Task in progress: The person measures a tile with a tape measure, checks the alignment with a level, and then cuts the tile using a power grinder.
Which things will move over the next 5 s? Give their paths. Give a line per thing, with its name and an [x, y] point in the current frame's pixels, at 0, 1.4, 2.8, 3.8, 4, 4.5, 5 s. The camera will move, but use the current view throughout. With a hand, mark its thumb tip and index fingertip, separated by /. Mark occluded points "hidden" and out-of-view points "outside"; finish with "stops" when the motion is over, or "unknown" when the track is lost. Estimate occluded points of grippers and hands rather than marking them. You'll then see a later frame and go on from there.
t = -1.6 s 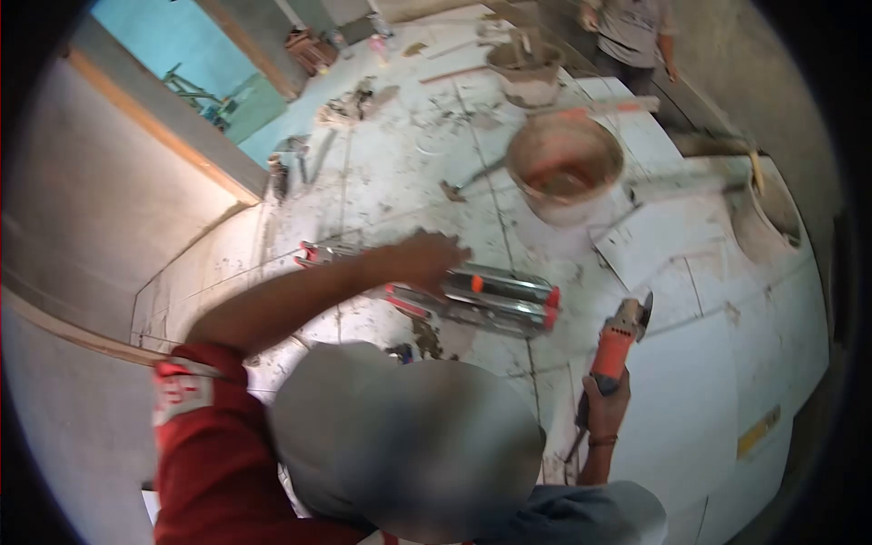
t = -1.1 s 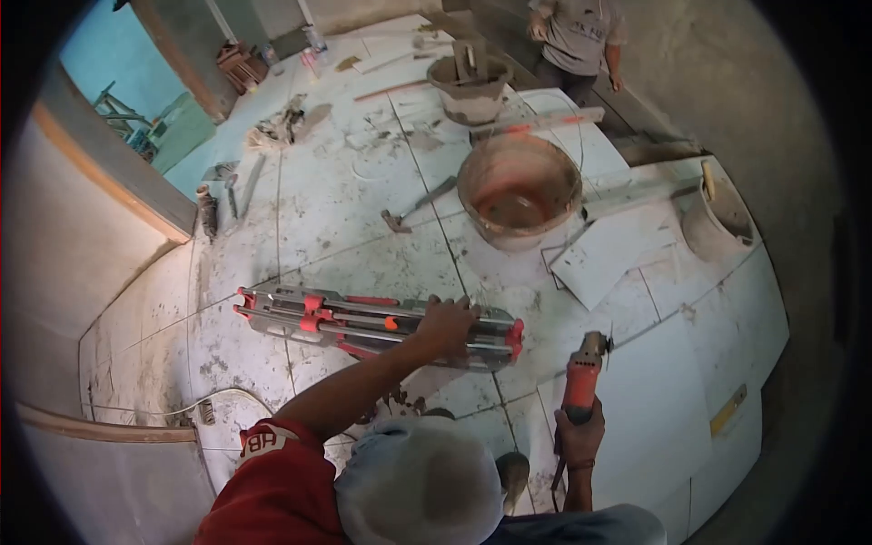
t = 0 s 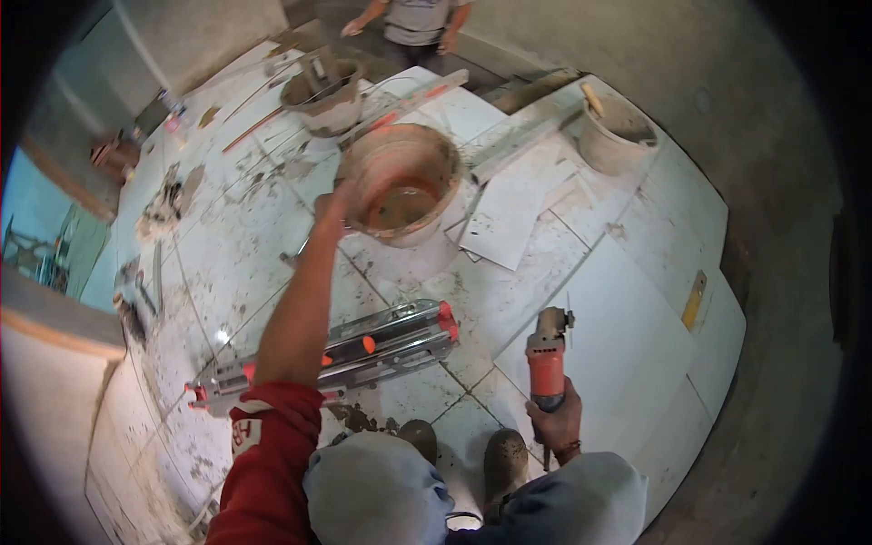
orange angle grinder: [546, 368] [642, 482] [651, 448] [662, 472] [693, 463] [749, 325] [747, 322]
cement-stained orange bucket: [399, 195] [716, 265] [744, 285] [744, 285] [744, 285] hidden hidden
large glossy white tile: [610, 361] [610, 361] [610, 361] [613, 378] [656, 351] [689, 253] [678, 254]
left hand: [351, 177]/[339, 193] [693, 214]/[675, 208] [634, 247]/[612, 236] [537, 327]/[517, 345] [587, 294]/[563, 307] [656, 199]/[630, 195] [644, 197]/[617, 188]
right hand: [529, 404]/[550, 377] [625, 488]/[639, 477] [638, 453]/[645, 445] [646, 473]/[649, 467] [682, 459]/[685, 452] [744, 321]/[738, 321] [745, 318]/[740, 318]

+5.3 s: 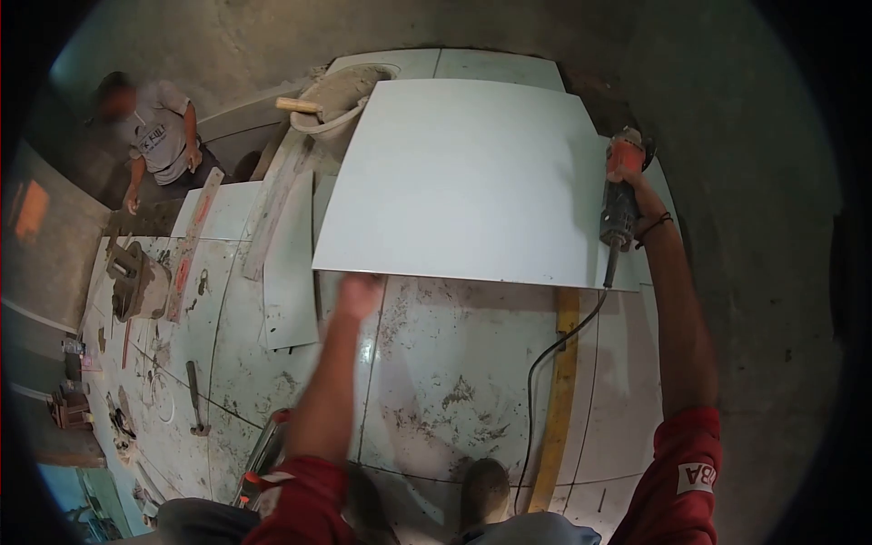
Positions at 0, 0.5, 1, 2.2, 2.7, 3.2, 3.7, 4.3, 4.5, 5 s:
orange angle grinder: [623, 180] [620, 176] [627, 199] [652, 318] [638, 339] [659, 337] [723, 410] [670, 381] [668, 353] [677, 227]
large glossy white tile: [470, 181] [465, 182] [461, 200] [475, 310] [470, 297] [468, 283] [480, 277] [475, 253] [469, 257] [528, 117]
left hand: [375, 253]/[383, 243] [482, 213]/[479, 206] [458, 234]/[460, 229] [304, 369]/[339, 351] [340, 320]/[325, 317] [346, 315]/[330, 315] [350, 308]/[331, 298] [359, 298]/[327, 283] [354, 293]/[316, 282] [615, 196]/[631, 255]
right hand: [615, 172]/[610, 175] [610, 174]/[606, 177] [617, 193]/[611, 194] [643, 325]/[631, 322] [623, 346]/[617, 339] [647, 355]/[638, 354] [703, 445]/[698, 426] [656, 417]/[667, 401] [653, 381]/[660, 374] [681, 231]/[654, 252]

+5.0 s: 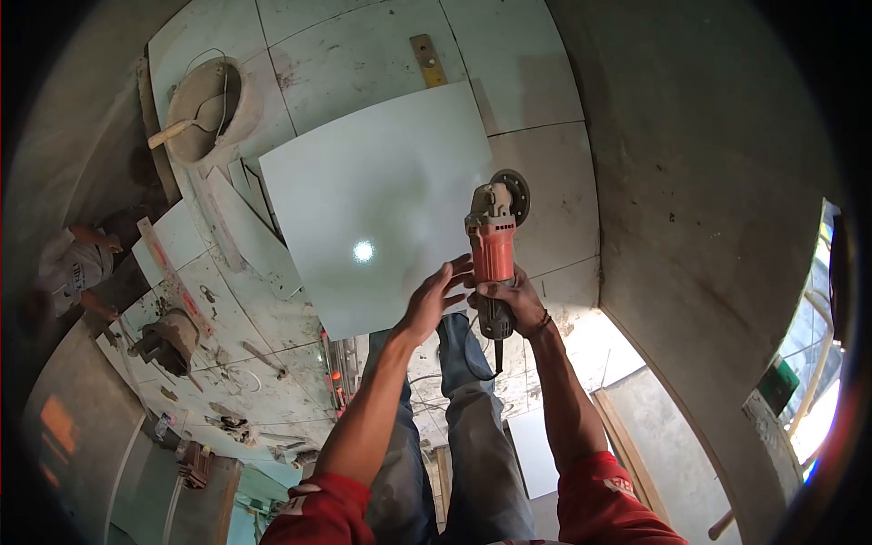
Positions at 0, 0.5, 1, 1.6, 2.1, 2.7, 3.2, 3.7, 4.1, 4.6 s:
orange angle grinder: [493, 255] [480, 270] [477, 260] [469, 144] [465, 121] stops
large glossy white tile: [381, 211] [381, 211] [381, 211] [402, 206] [411, 200] stops
left hand: [447, 265]/[469, 260] [450, 258]/[485, 249] [440, 238]/[471, 243] [370, 164]/[347, 109] stops
right hand: [481, 288]/[480, 265] [463, 320]/[463, 291] [457, 305]/[465, 272] [458, 179]/[475, 159] [454, 155]/[471, 138] stops

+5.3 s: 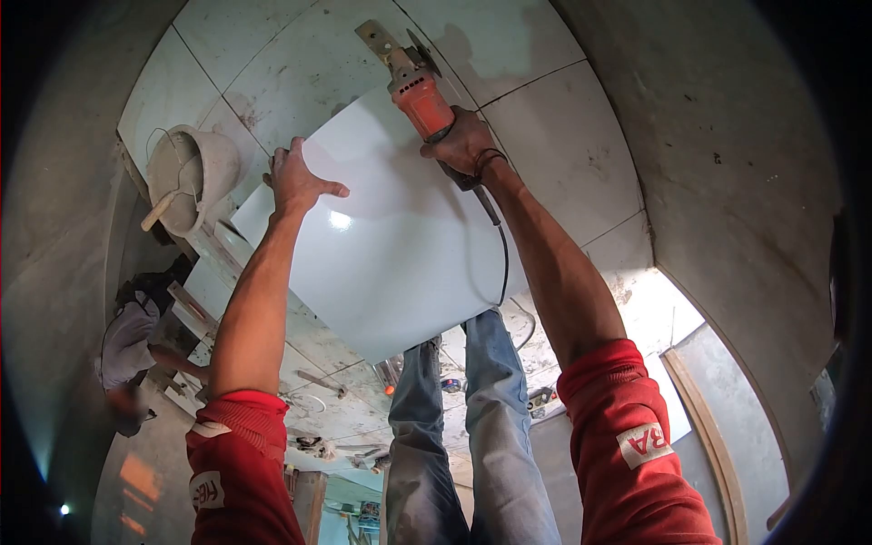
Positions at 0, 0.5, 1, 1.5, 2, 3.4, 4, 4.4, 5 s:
orange angle grinder: [424, 108] [424, 107] [430, 115] [431, 117] [437, 131] [503, 193] [466, 184] [443, 164] [438, 150]
right hand: [423, 155]/[438, 129] [424, 156]/[440, 130] [431, 164]/[447, 133] [433, 167]/[450, 137] [435, 177]/[450, 147] [488, 229]/[502, 203] [466, 222]/[481, 186] [445, 209]/[458, 175] [439, 196]/[452, 164]

